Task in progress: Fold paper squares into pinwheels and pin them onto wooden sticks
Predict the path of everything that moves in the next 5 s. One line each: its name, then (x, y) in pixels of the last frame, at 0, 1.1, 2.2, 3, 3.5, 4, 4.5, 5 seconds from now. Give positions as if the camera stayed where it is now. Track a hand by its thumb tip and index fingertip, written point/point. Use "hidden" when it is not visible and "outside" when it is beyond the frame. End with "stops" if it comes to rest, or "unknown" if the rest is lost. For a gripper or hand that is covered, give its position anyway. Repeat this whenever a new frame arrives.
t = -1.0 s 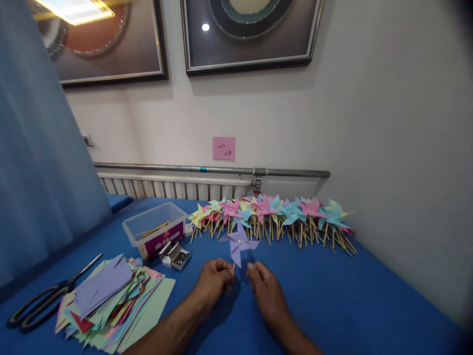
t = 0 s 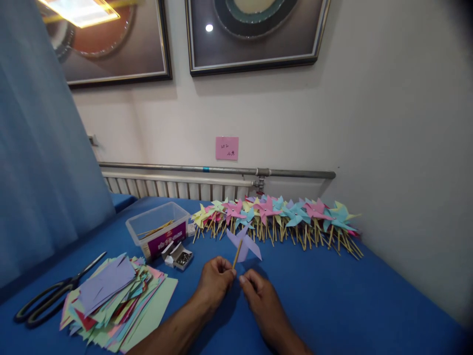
purple pinwheel on wooden stick: (242, 244) (240, 241) (240, 241) (258, 214) (256, 218) stops
left hand: (240, 270)/(230, 271) (241, 270)/(232, 272) (242, 266)/(234, 276) (254, 232)/(255, 235) (252, 244)/(253, 247) (214, 341)/(218, 347) (109, 289)/(110, 280) (102, 299)/(111, 294)
right hand: (240, 274)/(245, 290) (240, 275)/(243, 290) (242, 275)/(241, 283) (249, 273)/(246, 280) (248, 273)/(245, 281) stops

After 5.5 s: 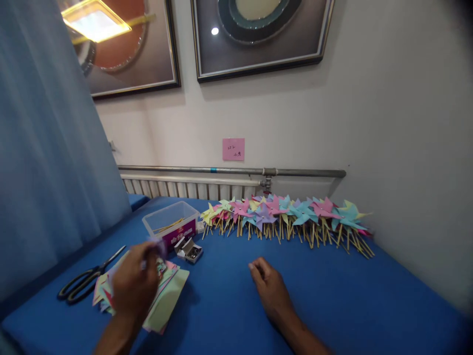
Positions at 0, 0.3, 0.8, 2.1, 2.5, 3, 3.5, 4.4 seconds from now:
purple paper square with diagonal cuts: (152, 249) (251, 259) (246, 262) (253, 265) (258, 263) (257, 264) (255, 267) (254, 267)
left hand: (160, 253)/(161, 250) (246, 250)/(235, 256) (242, 253)/(234, 258) (242, 253)/(238, 258) (242, 263)/(242, 254) (248, 268)/(249, 268) (246, 268)/(242, 272) (244, 267)/(243, 271)
right hand: (250, 262)/(253, 275) (264, 251)/(257, 253) (253, 256)/(249, 256) (256, 257)/(253, 254) (256, 258)/(255, 252) (254, 263)/(255, 257) (253, 267)/(253, 262) (252, 266)/(256, 263)

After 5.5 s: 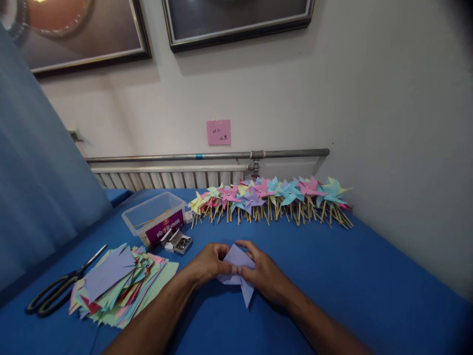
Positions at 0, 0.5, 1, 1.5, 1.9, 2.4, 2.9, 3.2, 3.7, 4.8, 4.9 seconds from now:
purple paper square with diagonal cuts: (239, 268) (241, 252) (243, 252) (242, 254) (243, 255) (243, 254) (242, 254) (241, 254) (240, 254) stops
left hand: (241, 269)/(235, 261) (238, 247)/(233, 252) (238, 247)/(228, 253) (235, 247)/(226, 250) (233, 248)/(228, 252) (233, 256)/(239, 257) (234, 256)/(240, 256) (235, 256)/(238, 254) (238, 248)/(231, 256) stops
right hand: (238, 267)/(233, 245) (243, 249)/(245, 250) (244, 245)/(244, 242) (242, 246)/(239, 241) (239, 249)/(236, 249) (240, 248)/(238, 249) (240, 246)/(236, 251) (239, 250)/(237, 248) stops

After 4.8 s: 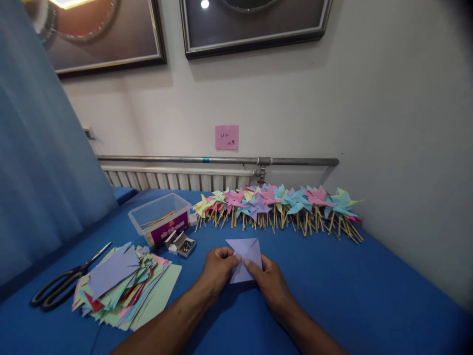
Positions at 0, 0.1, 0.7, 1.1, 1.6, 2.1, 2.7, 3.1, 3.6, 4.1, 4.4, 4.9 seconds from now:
left hand: (245, 255)/(234, 261) (245, 255)/(234, 260) (243, 259)/(233, 262) (243, 262)/(235, 265) (245, 262)/(236, 265) (249, 260)/(238, 266) (235, 251)/(229, 253) (236, 251)/(228, 255) (240, 256)/(231, 260) (246, 257)/(235, 262) (245, 257)/(235, 262) (243, 261)/(236, 263)
right hand: (243, 256)/(239, 255) (243, 256)/(239, 255) (251, 247)/(244, 251) (246, 255)/(247, 254) (243, 256)/(248, 257) (244, 256)/(249, 257) (245, 258)/(239, 246) (248, 255)/(242, 253) (244, 256)/(248, 266) (245, 256)/(248, 266) (243, 259)/(249, 268) (243, 262)/(249, 267)

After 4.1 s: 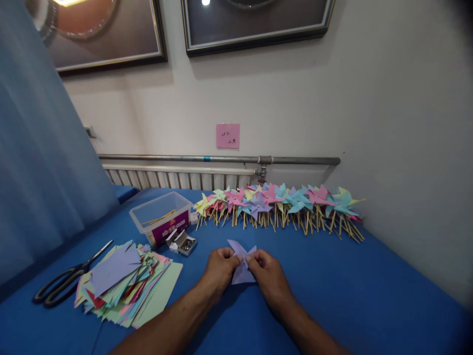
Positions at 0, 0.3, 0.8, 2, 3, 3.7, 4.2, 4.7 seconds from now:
right hand: (246, 254)/(249, 264) (244, 257)/(250, 267) (243, 261)/(250, 266) (242, 258)/(246, 268) (243, 257)/(245, 249) (246, 256)/(242, 252) stops

